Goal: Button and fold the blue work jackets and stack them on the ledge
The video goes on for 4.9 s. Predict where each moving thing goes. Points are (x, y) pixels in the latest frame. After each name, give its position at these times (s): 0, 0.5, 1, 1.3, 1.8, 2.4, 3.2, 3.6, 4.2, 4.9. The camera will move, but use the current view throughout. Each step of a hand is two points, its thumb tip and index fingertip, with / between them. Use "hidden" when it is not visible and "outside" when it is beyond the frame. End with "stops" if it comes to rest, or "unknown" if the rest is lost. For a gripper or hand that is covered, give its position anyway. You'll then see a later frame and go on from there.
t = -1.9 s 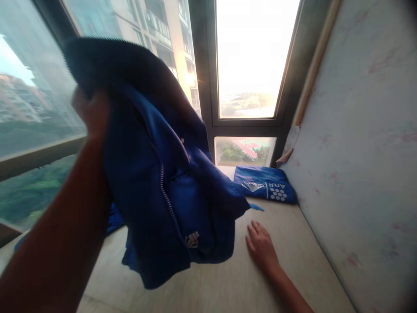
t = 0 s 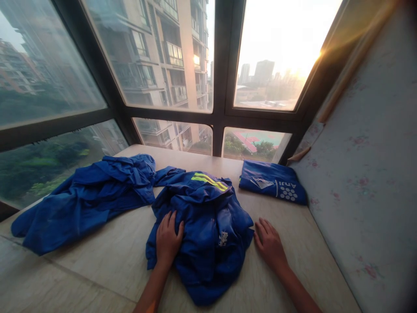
blue work jacket with reflective stripes: (201, 228) (202, 229) (200, 233) (201, 235) (203, 236) (239, 245) (220, 237) (220, 233) (222, 224) (223, 226)
left hand: (181, 222)/(176, 212) (181, 221)/(176, 211) (182, 224)/(177, 214) (183, 227)/(178, 217) (181, 228)/(178, 218) (157, 255)/(158, 236) (198, 246)/(203, 228) (216, 259)/(220, 235) (200, 224)/(207, 213) (213, 263)/(220, 242)
right hand: (256, 234)/(255, 224) (254, 235)/(254, 224) (245, 251)/(241, 236) (244, 247)/(236, 235) (241, 235)/(246, 223) (301, 186)/(296, 175) (243, 195)/(244, 187) (243, 230)/(255, 219) (258, 206)/(256, 202) (260, 268)/(268, 247)

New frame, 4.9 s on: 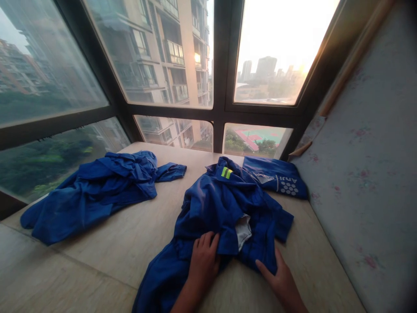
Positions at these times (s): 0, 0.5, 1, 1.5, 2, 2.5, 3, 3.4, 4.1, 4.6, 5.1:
blue work jacket with reflective stripes: (223, 219) (224, 210) (220, 213) (220, 218) stops
left hand: (214, 254)/(220, 235) (192, 241)/(205, 225) (205, 248)/(213, 235) (219, 254)/(213, 252) (224, 248)/(221, 255) (229, 270)/(226, 275) (228, 268)/(226, 274) (230, 267)/(230, 282) (227, 270)/(229, 287) (229, 272)/(230, 292) (227, 272)/(230, 287)
right hand: (260, 259)/(268, 240) (305, 218)/(305, 211) (237, 239)/(233, 231) (242, 250)/(240, 242) (243, 268)/(241, 253) (232, 266)/(228, 260) (238, 270)/(231, 263) (238, 271)/(230, 265) (240, 271)/(234, 266) (237, 277)/(229, 269) (238, 267)/(237, 265)

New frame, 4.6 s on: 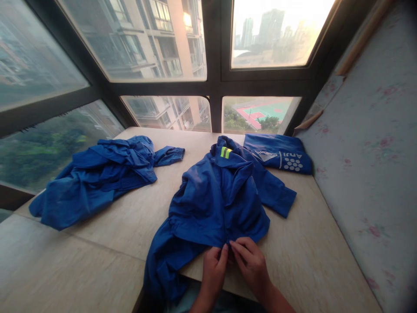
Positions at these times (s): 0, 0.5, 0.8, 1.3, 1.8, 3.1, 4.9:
blue work jacket with reflective stripes: (218, 199) (218, 200) (218, 201) (218, 200) (217, 200) (217, 201) (227, 219)
left hand: (229, 245)/(231, 261) (228, 245)/(231, 257) (228, 246)/(231, 259) (228, 246)/(230, 261) (227, 246)/(229, 263) (229, 246)/(230, 266) (209, 235)/(214, 230)
right hand: (237, 248)/(229, 243) (239, 240)/(237, 239) (241, 235)/(238, 236) (238, 247)/(231, 243) (236, 250)/(228, 245) (235, 251)/(230, 248) (224, 166)/(223, 160)

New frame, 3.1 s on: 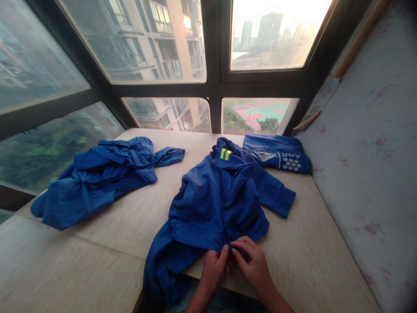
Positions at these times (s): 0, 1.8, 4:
blue work jacket with reflective stripes: (217, 201) (227, 218) (218, 196)
left hand: (229, 244)/(231, 264) (210, 234)/(215, 229) (175, 150)/(177, 144)
right hand: (235, 249)/(230, 247) (225, 166)/(223, 160) (267, 92)/(265, 107)

